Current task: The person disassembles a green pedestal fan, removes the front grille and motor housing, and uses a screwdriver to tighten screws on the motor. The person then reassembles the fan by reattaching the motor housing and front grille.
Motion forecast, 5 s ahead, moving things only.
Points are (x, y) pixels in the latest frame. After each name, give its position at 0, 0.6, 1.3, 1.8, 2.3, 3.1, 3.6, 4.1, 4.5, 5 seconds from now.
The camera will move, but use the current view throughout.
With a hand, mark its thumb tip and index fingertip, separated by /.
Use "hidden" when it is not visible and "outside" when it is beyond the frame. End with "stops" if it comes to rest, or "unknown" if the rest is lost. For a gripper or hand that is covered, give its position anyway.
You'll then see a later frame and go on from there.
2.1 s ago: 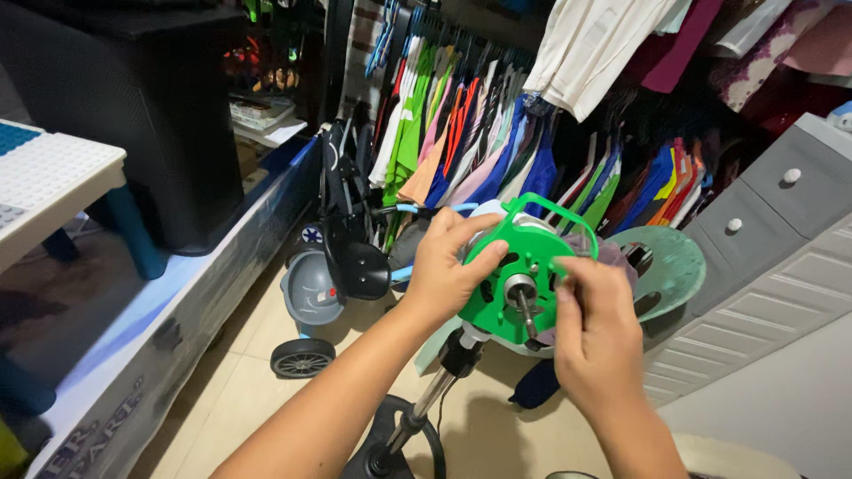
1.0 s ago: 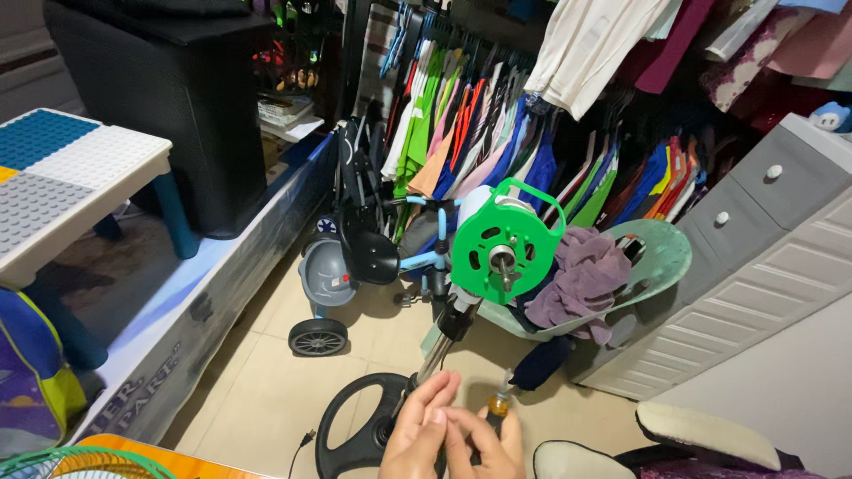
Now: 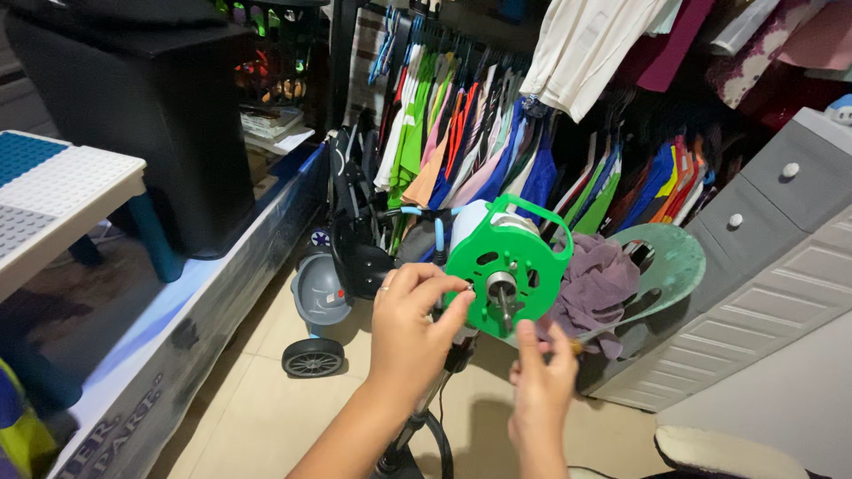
screwdriver with black and amber handle: (568, 349) (553, 329) (539, 334) (525, 348) (521, 354) (550, 348) (487, 400) (494, 332) (498, 318) (488, 316)
small metal screw: (470, 286) (483, 272) hidden hidden hidden hidden hidden hidden hidden hidden
left hand: (468, 300)/(460, 292) (481, 280)/(475, 274) (485, 278)/(474, 277) (483, 281)/(462, 234) (486, 286)/(480, 234) (488, 286)/(487, 215) (492, 289)/(493, 226) (442, 303)/(450, 300) (454, 299)/(454, 303) (463, 309)/(462, 316)
right hand: (526, 327)/(536, 322) (525, 320)/(520, 321) (527, 323)/(519, 314) (530, 327)/(522, 311) (528, 329)/(524, 310) (519, 343)/(526, 347) (476, 414)/(497, 395) (487, 349)/(506, 338) (490, 333)/(511, 318) (475, 328)/(498, 320)

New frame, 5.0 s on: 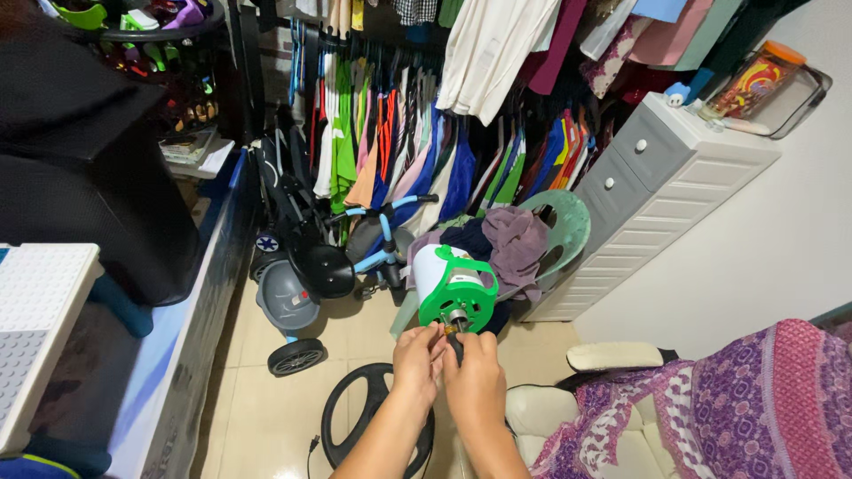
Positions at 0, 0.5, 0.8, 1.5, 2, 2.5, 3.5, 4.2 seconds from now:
left hand: (431, 325)/(431, 329) (440, 334)/(450, 343) (445, 329)/(446, 341) (447, 336)/(442, 352) (443, 333)/(457, 351) (446, 337)/(451, 350) (451, 338)/(445, 350) (458, 331)/(450, 353)
right hand: (446, 349)/(459, 340) (449, 340)/(463, 344) (442, 364)/(460, 356) (449, 365)/(463, 359) (449, 363)/(457, 363) (447, 369)/(463, 368) (440, 368)/(459, 362) (452, 362)/(467, 348)

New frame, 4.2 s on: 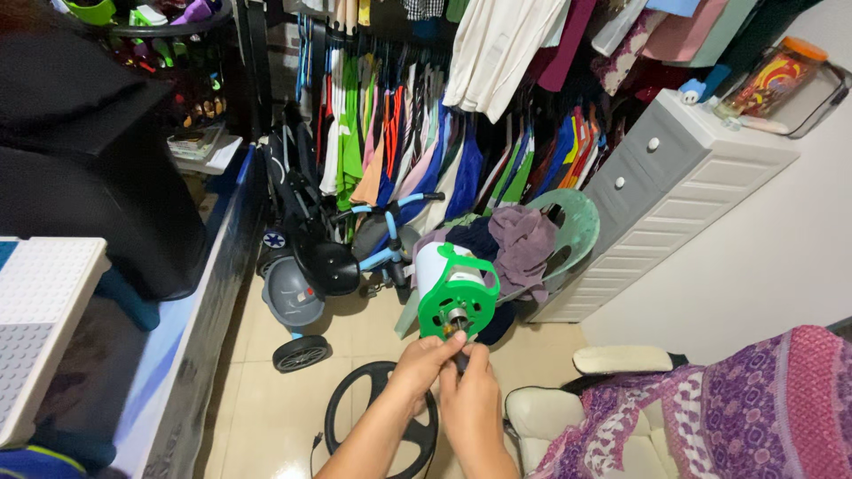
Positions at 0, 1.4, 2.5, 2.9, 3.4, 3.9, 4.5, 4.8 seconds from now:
screwdriver with black and amber handle: (455, 346) (456, 346) (453, 344) (453, 346) (448, 356) (477, 350) stops
left hand: (458, 332)/(449, 354) (446, 243)/(457, 267) (444, 246)/(454, 263) (444, 253)/(454, 253) (442, 254)/(453, 255) (449, 247)/(450, 248) (472, 310)/(480, 289) (468, 292)/(480, 288)
right hand: (450, 363)/(465, 350) (453, 359)/(473, 350) (449, 362)/(465, 362) (448, 350)/(456, 363) (440, 363)/(459, 360) (471, 359)/(487, 348) (475, 350)/(485, 345) (470, 346)/(481, 338)

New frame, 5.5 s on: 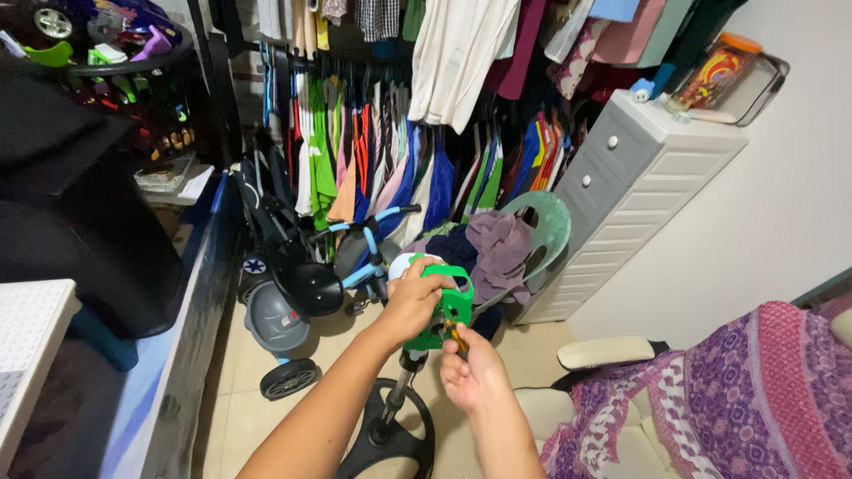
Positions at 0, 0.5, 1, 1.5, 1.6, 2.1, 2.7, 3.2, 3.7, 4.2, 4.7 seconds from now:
left hand: (439, 296)/(452, 289) (438, 303)/(454, 290) (450, 331)/(453, 315) (443, 335)/(457, 314) (445, 336)/(456, 317) (446, 334)/(458, 301) (448, 328)/(456, 313) (450, 329)/(459, 314) (453, 328)/(457, 307) (454, 325)/(460, 342) (453, 319)/(450, 338)
right hand: (462, 328)/(458, 337) (450, 334)/(467, 337) (467, 323)/(484, 331) (464, 332)/(472, 338) (468, 331)/(470, 339) (461, 332)/(476, 342) (467, 340)/(481, 335) (460, 332)/(478, 323) (463, 327)/(464, 352) (473, 329)/(464, 344) (452, 342)/(466, 342)

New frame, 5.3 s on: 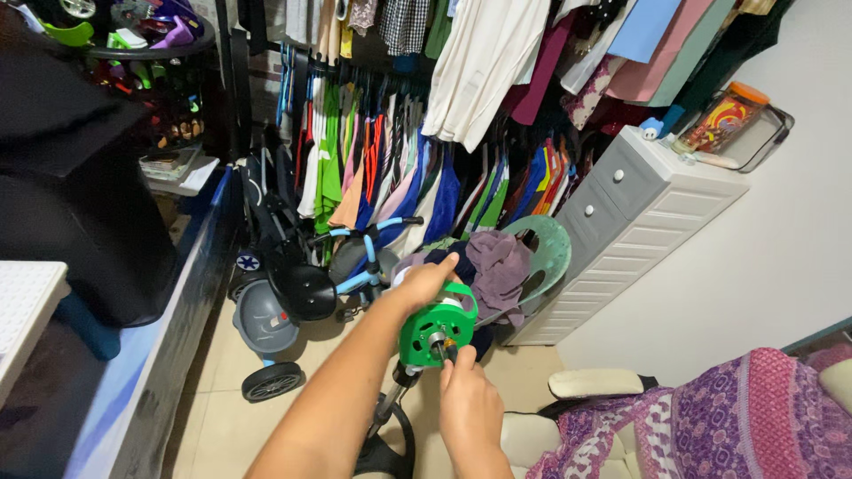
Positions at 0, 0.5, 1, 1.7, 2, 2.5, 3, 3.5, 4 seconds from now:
pedestal fan with green motor housing: (438, 323) (438, 325) (435, 322) (434, 331) (413, 327) stops
screwdriver with black and amber handle: (450, 351) (447, 351) (448, 351) (450, 371) (440, 384) outside outside outside outside
left hand: (456, 260)/(457, 286) (448, 289)/(453, 294) (449, 284)/(456, 293) (449, 281)/(453, 284) (391, 350)/(389, 341) outside outside outside outside
right hand: (447, 363)/(464, 366) (454, 351)/(454, 367) (459, 350)/(454, 359) (460, 360)/(453, 372) (437, 388)/(440, 385) outside outside outside outside

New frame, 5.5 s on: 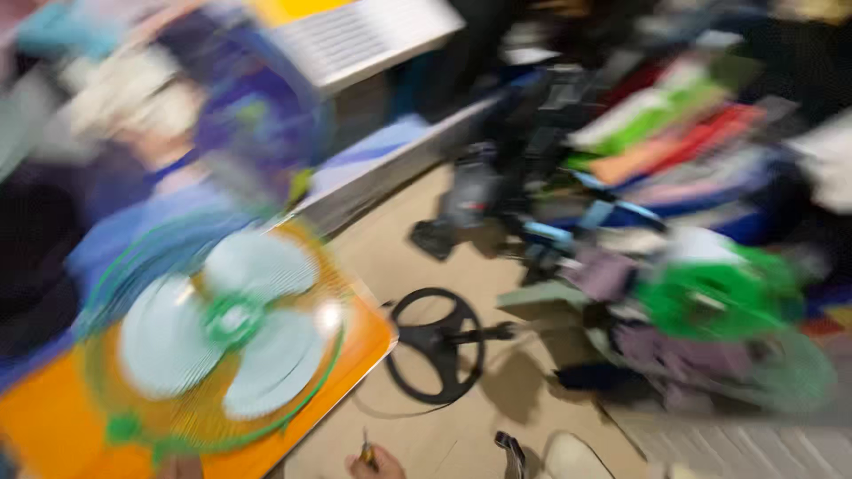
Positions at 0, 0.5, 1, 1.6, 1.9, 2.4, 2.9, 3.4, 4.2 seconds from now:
pedestal fan with green motor housing: (712, 293) (712, 293) (712, 293) (712, 293) (712, 293) (698, 344) (706, 343) (704, 345) hidden
screwdriver with black and amber handle: (367, 455) outside outside (527, 420) (535, 431) (681, 418) (681, 412) (712, 403) (465, 380)
left hand: (200, 433)/(198, 425) (413, 445)/(412, 438) (519, 464)/(521, 463) (468, 407)/(469, 404) (480, 391)/(482, 385) (642, 347)/(641, 319) (650, 337)/(650, 326) (672, 336)/(669, 310) (374, 389)/(375, 385)
right hand: (350, 447)/(356, 443) outside outside (526, 423)/(520, 406) (525, 410)/(525, 417) (662, 394)/(672, 402) (657, 387)/(670, 397) (693, 374)/(703, 390) (456, 375)/(455, 375)

